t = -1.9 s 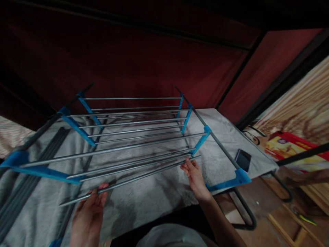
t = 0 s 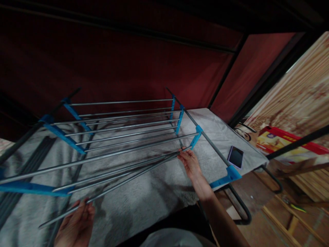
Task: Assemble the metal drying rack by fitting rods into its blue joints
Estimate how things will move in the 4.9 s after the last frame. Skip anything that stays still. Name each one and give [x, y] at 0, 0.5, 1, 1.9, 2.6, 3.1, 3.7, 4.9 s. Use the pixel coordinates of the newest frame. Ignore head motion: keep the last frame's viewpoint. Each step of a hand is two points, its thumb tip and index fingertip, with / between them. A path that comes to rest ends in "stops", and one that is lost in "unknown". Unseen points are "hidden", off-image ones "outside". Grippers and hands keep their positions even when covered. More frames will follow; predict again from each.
gray metal rod: [121, 183] [124, 180] [124, 178] [130, 172] [127, 166] [128, 165] [126, 164] [121, 165]
right hand: [181, 152]/[184, 152] [182, 149]/[184, 149] [183, 147]/[184, 146] [183, 148]/[186, 148] [184, 148]/[187, 148] [183, 147]/[185, 147] [172, 149]/[172, 148] [171, 149]/[172, 149]

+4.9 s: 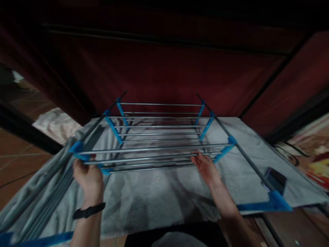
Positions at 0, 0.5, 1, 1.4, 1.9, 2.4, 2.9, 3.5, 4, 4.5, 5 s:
gray metal rod: [153, 158] [153, 157] [156, 157] [156, 158] [159, 156] [157, 159] [156, 158] [156, 158] [158, 158] stops
right hand: [200, 155]/[200, 155] [201, 152]/[199, 154] [201, 154]/[201, 155] [201, 155]/[201, 156] [166, 171]/[163, 171] [98, 167]/[94, 157] [98, 163]/[93, 157] [93, 162]/[93, 161] [98, 161]/[100, 161] [102, 162]/[102, 161] [102, 162]/[103, 162]

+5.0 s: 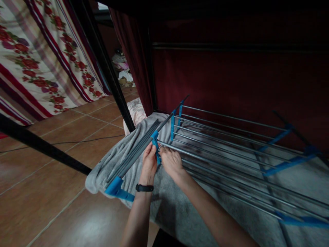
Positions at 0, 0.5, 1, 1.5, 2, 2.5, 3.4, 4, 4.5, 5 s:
metal rack with blue joints: [216, 152] [217, 153] [218, 154] [217, 154] [218, 154] [218, 154] [218, 154] [216, 149] [220, 152] [211, 145]
gray metal rod: [216, 174] [216, 175] [218, 176] [217, 176] [218, 177] [218, 177] [219, 176] [215, 169] [215, 170] [222, 170]
left hand: [155, 146]/[154, 143] [156, 145]/[155, 141] [159, 142]/[157, 140] [158, 142]/[158, 142] [158, 142]/[158, 142] [158, 142]/[159, 143] [159, 142]/[159, 141] [174, 159]/[174, 146] [189, 155]/[194, 145] [267, 189]/[287, 187]
right hand: [163, 152]/[161, 151] [164, 159]/[160, 151] [180, 153]/[178, 150] [179, 152]/[177, 150] [178, 152]/[178, 150] [179, 152]/[179, 153] [179, 151]/[177, 151] [178, 151]/[177, 148] [258, 196]/[252, 175] outside

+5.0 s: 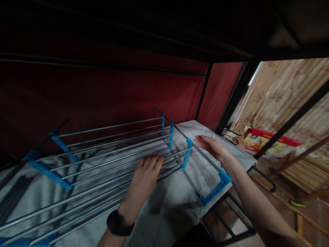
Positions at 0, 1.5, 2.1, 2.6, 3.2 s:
gray metal rod: [121, 183] [128, 183] stops
left hand: [156, 168]/[163, 158] [163, 159]/[170, 153] stops
right hand: [200, 135]/[197, 138] [188, 137]/[185, 143] stops

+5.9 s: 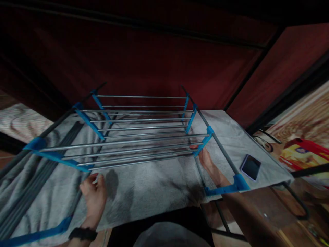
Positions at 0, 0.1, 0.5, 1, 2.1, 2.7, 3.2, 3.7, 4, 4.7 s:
metal rack with blue joints: [145, 134] [145, 135] [148, 136] [148, 137] [149, 132] [150, 130] [150, 131] stops
gray metal rod: [140, 150] [140, 150] [146, 147] [145, 147] [143, 145] [146, 139] [147, 140] [145, 140] stops
left hand: [103, 176]/[101, 174] [95, 178]/[90, 177] [89, 173]/[79, 165] [87, 172]/[80, 169] [84, 159]/[81, 158] [93, 152]/[91, 152] [97, 152]/[94, 152] [95, 153]/[96, 153] [98, 158]/[91, 157] [123, 209]/[129, 195]

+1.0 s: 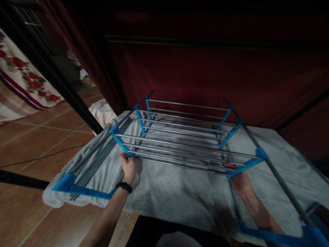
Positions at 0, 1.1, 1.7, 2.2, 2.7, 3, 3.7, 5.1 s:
metal rack with blue joints: [181, 141] [185, 136] stops
gray metal rod: [180, 150] [183, 148] [184, 143] [184, 144] stops
left hand: [132, 157]/[128, 153] [134, 146]/[132, 145] [139, 143]/[137, 142] [141, 143]/[139, 143] [140, 144]/[140, 144] [141, 148]/[136, 146] [152, 200]/[159, 189] [156, 207]/[158, 192]
right hand: [238, 165]/[229, 167] [278, 139]/[267, 138] [262, 136]/[252, 134] [260, 140]/[250, 137] [263, 141]/[254, 139] [270, 141]/[255, 140] [249, 224]/[245, 213] [246, 232]/[253, 219]

